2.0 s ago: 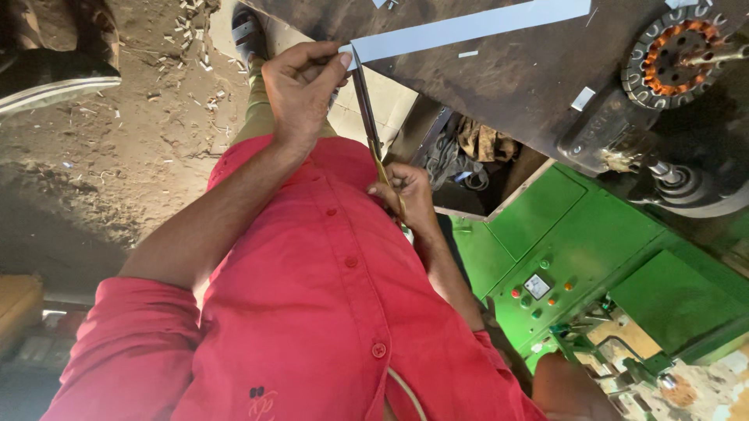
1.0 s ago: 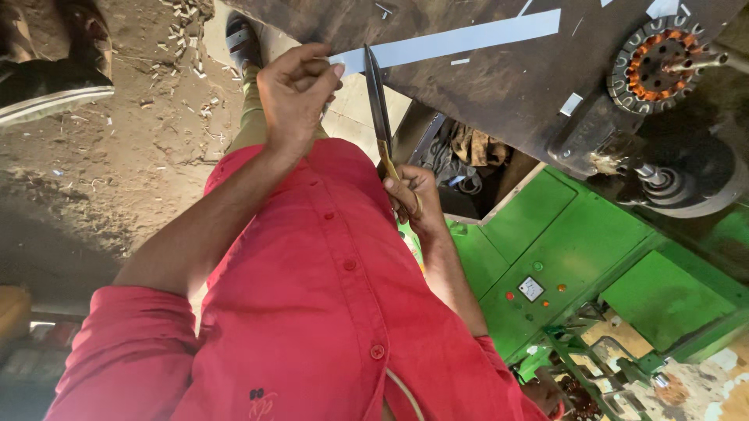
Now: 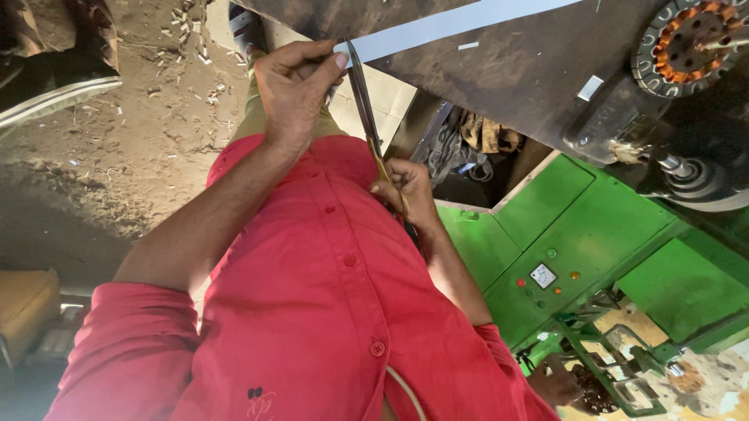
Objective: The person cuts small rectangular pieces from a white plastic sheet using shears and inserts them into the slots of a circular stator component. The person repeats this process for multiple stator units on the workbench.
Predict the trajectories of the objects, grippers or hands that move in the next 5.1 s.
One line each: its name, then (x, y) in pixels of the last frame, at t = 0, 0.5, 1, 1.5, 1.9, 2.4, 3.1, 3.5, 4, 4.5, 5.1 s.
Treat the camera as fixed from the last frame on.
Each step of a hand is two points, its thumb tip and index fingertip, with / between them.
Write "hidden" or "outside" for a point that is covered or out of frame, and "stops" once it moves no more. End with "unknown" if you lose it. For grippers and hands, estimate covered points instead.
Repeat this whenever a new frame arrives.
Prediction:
brass-handled shears: (373, 143) (384, 156) (387, 138) (394, 170) (375, 143) (391, 136) (384, 145) (394, 167) (380, 142) (380, 142) (388, 142)
long white plastic strip: (459, 21) (465, 9) (450, 27) (454, 26) (450, 29) (459, 27) (446, 33) (440, 31) (427, 35) stops
left hand: (339, 58)/(334, 42) (343, 36)/(351, 24) (334, 69)/(332, 51) (342, 63)/(337, 46) (345, 64)/(341, 50) (357, 34)/(362, 24) (348, 67)/(340, 45) (348, 62)/(343, 46) (347, 61)/(343, 46) (351, 44)/(349, 30) (330, 75)/(333, 60)
right hand: (371, 184)/(381, 187) (393, 189)/(391, 198) (394, 175)/(393, 191) (407, 202)/(400, 204) (379, 187)/(385, 189) (389, 179)/(391, 190) (387, 182)/(390, 194) (409, 202)/(400, 204) (391, 185)/(387, 189) (377, 181)/(386, 189) (389, 180)/(391, 192)

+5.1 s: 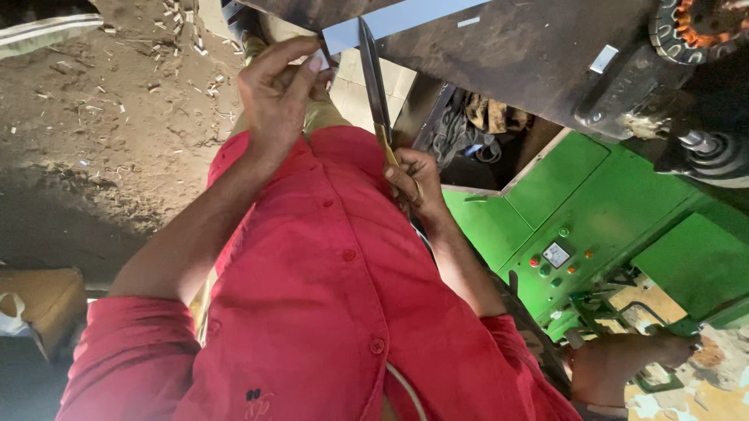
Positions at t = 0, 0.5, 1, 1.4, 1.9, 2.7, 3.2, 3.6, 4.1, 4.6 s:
brass-handled shears: (383, 126) (382, 132) (374, 131) (371, 130) (383, 122) (381, 128) (392, 156) (376, 129) (373, 128) (386, 126)
long white plastic strip: (412, 13) (410, 10) (404, 13) (405, 12) (412, 5) (425, 12) (411, 13) (402, 15) stops
left hand: (315, 57)/(317, 41) (328, 44)/(322, 28) (330, 45)/(323, 30) (331, 41)/(325, 26) (321, 67)/(331, 62) (334, 42)/(325, 24) (335, 41)/(328, 25) (336, 42)/(328, 26) (337, 35)/(329, 23) (318, 71)/(327, 63)
right hand: (386, 167)/(389, 178) (389, 172)/(390, 180) (388, 179)/(387, 180) (369, 172)/(382, 177) (387, 165)/(392, 174) (384, 170)/(389, 179) (406, 193)/(400, 196) (389, 175)/(383, 176) (370, 174)/(381, 177) (388, 168)/(394, 178)

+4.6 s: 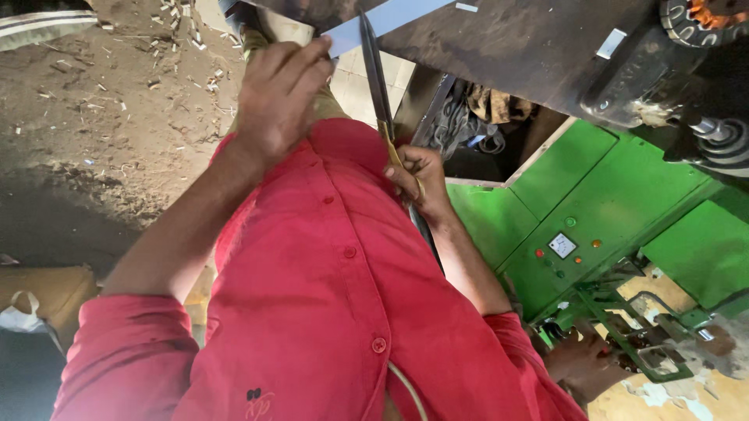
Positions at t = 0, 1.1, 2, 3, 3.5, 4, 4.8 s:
long white plastic strip: (392, 14) (384, 18) (379, 19) (382, 5) (381, 6) (372, 15) (384, 14)
left hand: (311, 71)/(319, 62) (328, 49)/(321, 40) (326, 39)/(320, 29) (314, 38)/(307, 15) (319, 31)/(314, 18) (324, 32)/(317, 16) (338, 31)/(343, 31)
right hand: (386, 166)/(393, 175) (380, 164)/(393, 174) (373, 174)/(383, 176) (381, 158)/(392, 169) (396, 176)/(393, 182) (384, 165)/(380, 168) (380, 155)/(385, 164)

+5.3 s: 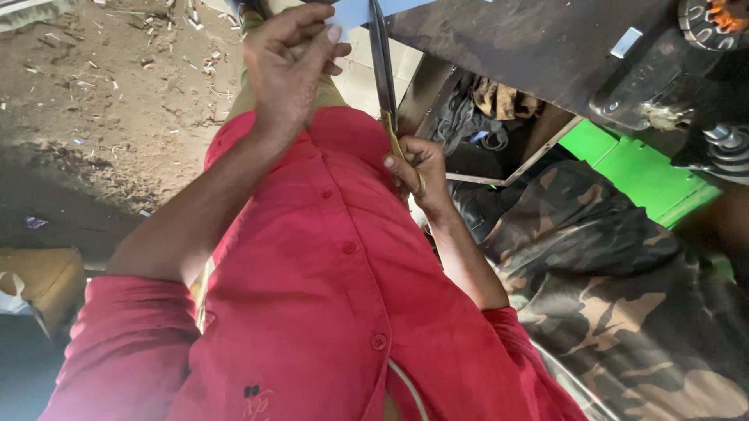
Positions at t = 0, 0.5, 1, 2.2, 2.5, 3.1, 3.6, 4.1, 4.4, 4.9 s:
brass-handled shears: (387, 113) (393, 142) (375, 114) (384, 111) (391, 135) (377, 115) (388, 110) (664, 25) stops
long white plastic strip: (380, 7) (370, 6) (374, 6) outside outside (375, 6) outside outside (603, 20) (687, 31)
small white plastic piece: hidden hidden hidden hidden hidden hidden hidden outside outside (475, 41)
left hand: (334, 35)/(330, 13) (333, 18)/(327, 4) (333, 16)/(326, 5) (326, 18)/outside (326, 14)/outside (335, 11)/outside outside outside outside outside
right hand: (387, 157)/(396, 171) (405, 184)/(403, 186) (379, 162)/(383, 162) (383, 155)/(391, 167) (400, 178)/(398, 180) (379, 158)/(381, 161) (378, 152)/(388, 159) (484, 63)/(522, 33) (529, 22)/outside (458, 63)/(469, 37)

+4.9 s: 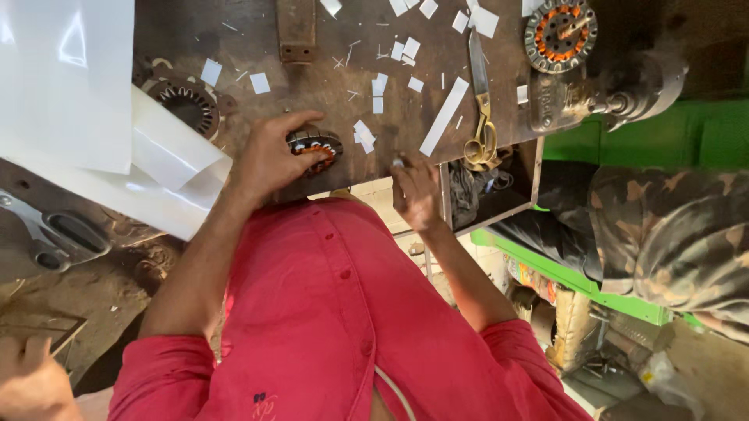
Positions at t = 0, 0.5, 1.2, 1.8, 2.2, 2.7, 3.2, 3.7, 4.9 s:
round stator with copper windings: (312, 149) (305, 135) (317, 137) (314, 137) (314, 141) (312, 134) (305, 142) stops
small white plastic piece: (398, 163) (328, 118) hidden hidden hidden hidden hidden hidden hidden
small white plastic piece: (415, 84) (415, 84) (415, 84) (393, 159) (327, 124) (314, 120) hidden hidden hidden
small white plastic piece: (378, 105) (378, 105) (378, 105) (378, 105) (378, 105) (378, 105) (378, 105) (372, 126) (307, 130)
left hand: (325, 156)/(321, 114) (319, 135)/(303, 114) (319, 124)/(306, 115) (312, 121)/(303, 114) (323, 137)/(307, 107) (317, 137)/(308, 119) (310, 141)/(304, 121) (309, 130)/(297, 120) (309, 138)/(296, 124)
right hand: (400, 177)/(393, 163) (329, 129)/(330, 113) (382, 99)/(378, 85) (394, 161)/(391, 153) (334, 129)/(333, 126) (321, 128)/(323, 126) (307, 132)/(314, 125) (375, 173)/(378, 137) (330, 124)/(327, 115)

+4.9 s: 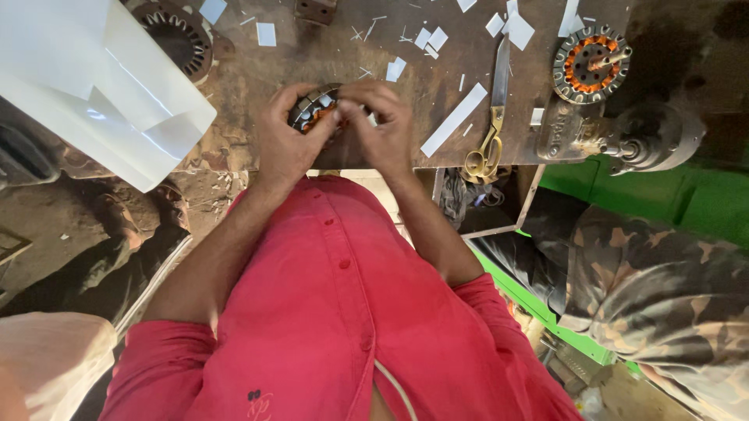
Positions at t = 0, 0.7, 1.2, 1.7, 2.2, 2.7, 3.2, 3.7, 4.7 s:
round stator with copper windings: (320, 113) (319, 118) (305, 123) (301, 124) (306, 126) (299, 126) (304, 127) (304, 122) (299, 128)
small white plastic piece: (392, 72) (392, 157) (320, 109) hidden hidden hidden hidden hidden hidden
small white plastic piece: (398, 66) (398, 66) (398, 66) (398, 66) (392, 167) (314, 122) hidden hidden hidden
small white plastic piece: hidden hidden hidden (348, 113) (348, 113) (348, 113) (348, 113) (391, 163) (301, 119)
left hand: (326, 110)/(315, 92) (324, 102)/(310, 94) (318, 122)/(301, 95) (308, 115)/(296, 106) (309, 116)/(299, 109) (310, 127)/(297, 100) (307, 116)/(296, 107) (307, 110)/(301, 102) (309, 129)/(296, 113)
right hand: (351, 100)/(350, 89) (396, 158)/(396, 149) (324, 118)/(325, 115) (394, 105)/(394, 83) (389, 173)/(382, 168) (316, 130)/(317, 124) (366, 122)/(357, 105) (396, 172)/(387, 163) (345, 121)/(342, 115)

